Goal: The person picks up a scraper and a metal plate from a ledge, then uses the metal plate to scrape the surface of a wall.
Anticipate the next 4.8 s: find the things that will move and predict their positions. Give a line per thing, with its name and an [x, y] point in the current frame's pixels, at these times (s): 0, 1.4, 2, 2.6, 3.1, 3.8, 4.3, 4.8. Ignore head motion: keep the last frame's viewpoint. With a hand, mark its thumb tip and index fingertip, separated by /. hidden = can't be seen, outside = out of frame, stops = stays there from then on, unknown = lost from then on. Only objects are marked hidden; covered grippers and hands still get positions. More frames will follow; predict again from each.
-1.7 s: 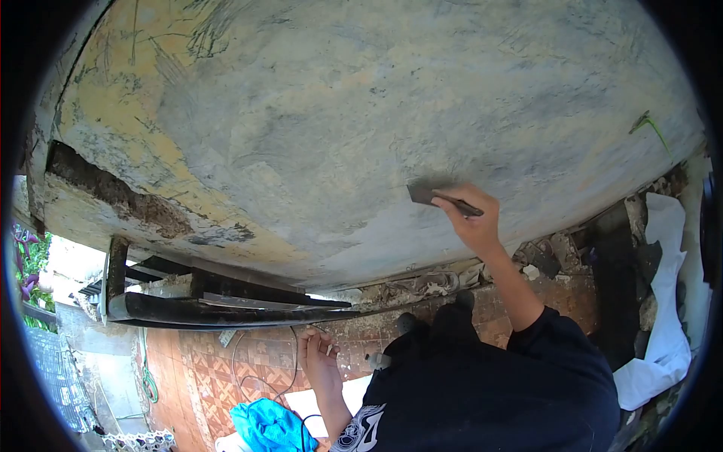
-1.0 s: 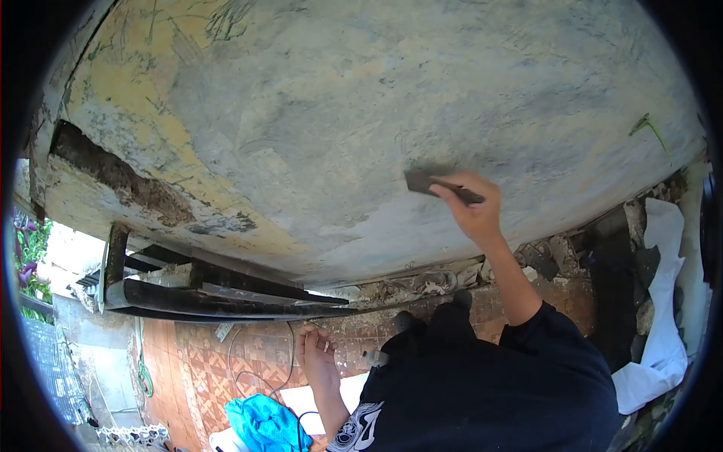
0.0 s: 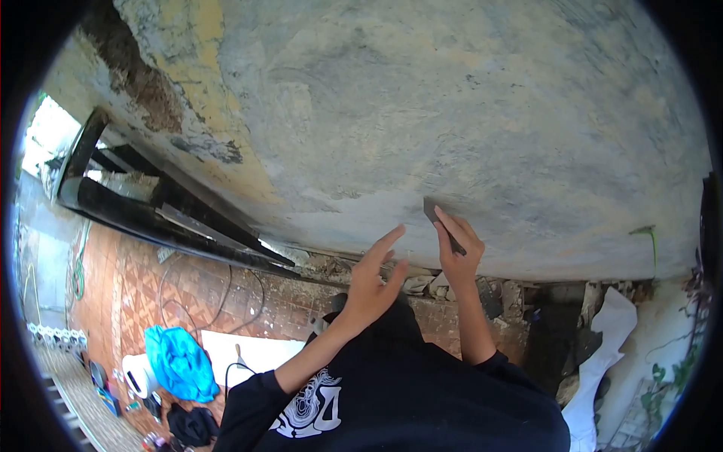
dark metal scraping plate: [442, 224] [424, 216] [438, 216] [438, 217] [441, 218] [450, 261] [467, 259] [434, 240]
left hand: [399, 260]/[398, 229] [452, 232]/[422, 209] [462, 235]/[439, 211] [465, 232]/[435, 208] [464, 237]/[433, 213] [491, 285]/[442, 255] [451, 289]/[428, 260] [439, 283]/[409, 261]
right hand: [441, 224]/[441, 209] [432, 225]/[421, 204] [444, 227]/[435, 205] [443, 222]/[434, 203] [442, 224]/[434, 206] [456, 279]/[447, 249] [479, 254]/[464, 248] [439, 242]/[430, 228]

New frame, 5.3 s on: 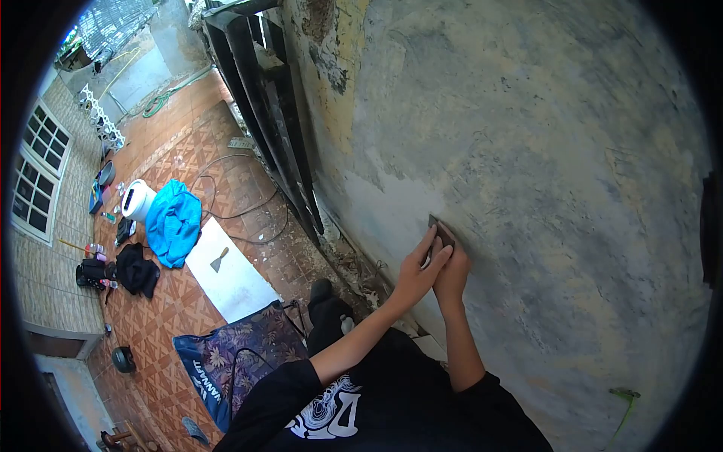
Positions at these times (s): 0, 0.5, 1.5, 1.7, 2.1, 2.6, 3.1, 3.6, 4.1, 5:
dark metal scraping plate: [441, 235] [438, 234] [440, 233] [450, 239] [450, 236] [448, 239] [448, 238] [462, 234] [452, 235] [434, 237]
left hand: [445, 249]/[434, 228] [441, 247]/[433, 227] [447, 257]/[435, 229] [457, 269]/[441, 229] [455, 275]/[447, 225] [445, 276]/[446, 225] [451, 274]/[447, 223] [474, 269]/[457, 219] [443, 253]/[425, 212] [438, 277]/[416, 229]
right hand: [438, 241]/[442, 224] [433, 240]/[436, 222] [436, 244]/[440, 224] [445, 252]/[449, 234] [441, 254]/[449, 233] [442, 247]/[448, 232] [444, 244]/[449, 230] [458, 243]/[460, 228] [429, 235]/[435, 217] [433, 249]/[438, 235]

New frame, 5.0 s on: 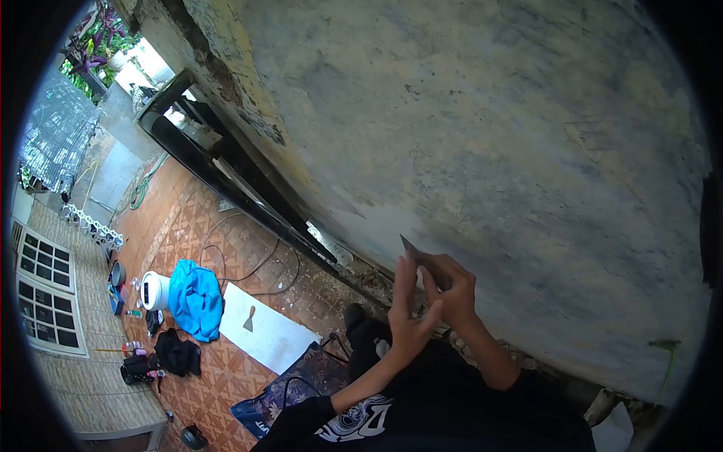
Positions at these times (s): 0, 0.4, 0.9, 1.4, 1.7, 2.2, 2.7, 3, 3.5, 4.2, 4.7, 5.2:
dark metal scraping plate: [420, 258] [437, 260] [375, 272] [446, 332] [442, 332] [466, 324] [492, 315] [495, 314] [493, 307] [502, 315] [489, 309] [494, 311]
left hand: [437, 297]/[398, 259] [366, 313]/[349, 290] [335, 324]/[323, 309] [351, 321]/[353, 312] [389, 322]/[394, 314] [373, 338]/[379, 333] [334, 359]/[339, 352] [325, 366]/[330, 359] [353, 371]/[358, 364] [440, 378]/[445, 371] [435, 382]/[439, 375] [434, 382]/[438, 375]
right hand: [424, 270]/[424, 254] [440, 267]/[443, 256] [379, 272]/[380, 260] [447, 334]/[445, 329] [448, 335]/[450, 332] [483, 371]/[488, 370] [491, 319]/[492, 306] [495, 316]/[496, 306] stops

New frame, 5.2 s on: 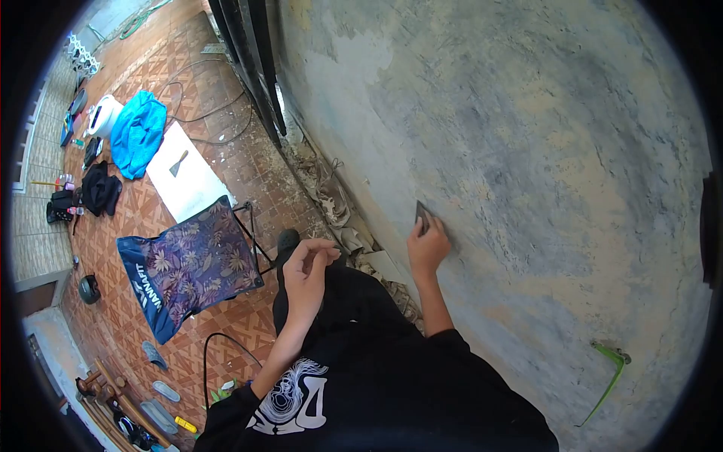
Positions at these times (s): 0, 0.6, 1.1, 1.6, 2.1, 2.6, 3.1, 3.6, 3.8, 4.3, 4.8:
left hand: [323, 251]/[331, 245] [329, 255]/[338, 250] [323, 260]/[331, 254] [317, 263]/[326, 257] [320, 265]/[328, 259] [319, 264]/[328, 260] [317, 263]/[326, 258] [316, 263]/[324, 257] [316, 265]/[324, 259] [328, 267]/[336, 263] [317, 267]/[325, 263]

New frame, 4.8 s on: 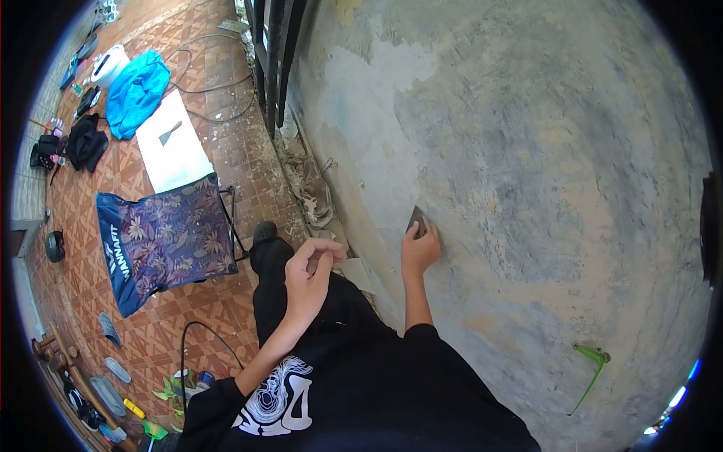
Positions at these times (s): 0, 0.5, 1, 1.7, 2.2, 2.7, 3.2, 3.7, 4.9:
dark metal scraping plate: [417, 221] [416, 223] [435, 245] [433, 240] [420, 226] [422, 224] [418, 216] stops
left hand: [327, 250]/[335, 247] [329, 250]/[339, 245] [432, 271]/[424, 251] [434, 254]/[431, 240] [426, 241]/[424, 226] [425, 236]/[424, 222] [422, 231]/[422, 218] [416, 228]/[417, 215] [427, 228]/[420, 210]
right hand: [420, 226]/[426, 221] [419, 228]/[426, 221] [434, 252]/[440, 242] [428, 249]/[436, 235] [419, 235]/[426, 223] [417, 232]/[425, 221] [413, 226]/[423, 215] [409, 225]/[417, 213] [418, 222]/[425, 210]

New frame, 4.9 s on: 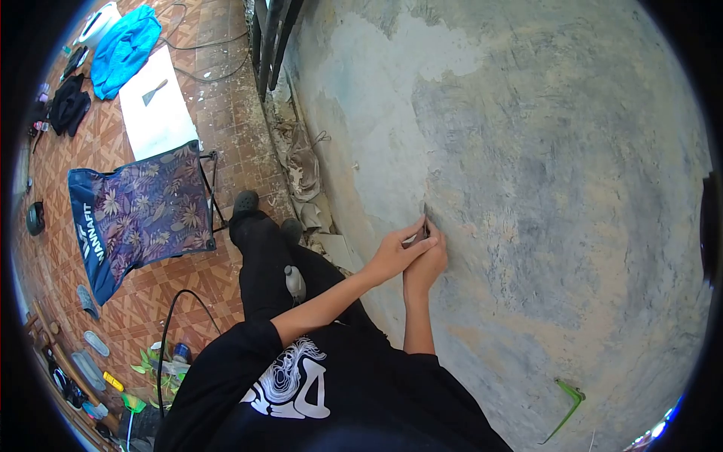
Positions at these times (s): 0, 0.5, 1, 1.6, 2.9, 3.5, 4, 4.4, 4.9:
dark metal scraping plate: [425, 224] [421, 212] [426, 209] [424, 209] [424, 202] [425, 199] [427, 208] [428, 211] [422, 208]
left hand: [431, 240]/[424, 215] [426, 232]/[422, 210] [430, 232]/[426, 209] [429, 233]/[424, 207] [433, 227]/[427, 200] [430, 220]/[423, 196] [431, 229]/[425, 204] stops
right hand: [421, 230]/[430, 217] [411, 225]/[420, 213] [414, 222]/[424, 212] [416, 219]/[419, 220] [417, 213]/[421, 218] [415, 211]/[422, 208] [414, 219]/[423, 212] stops

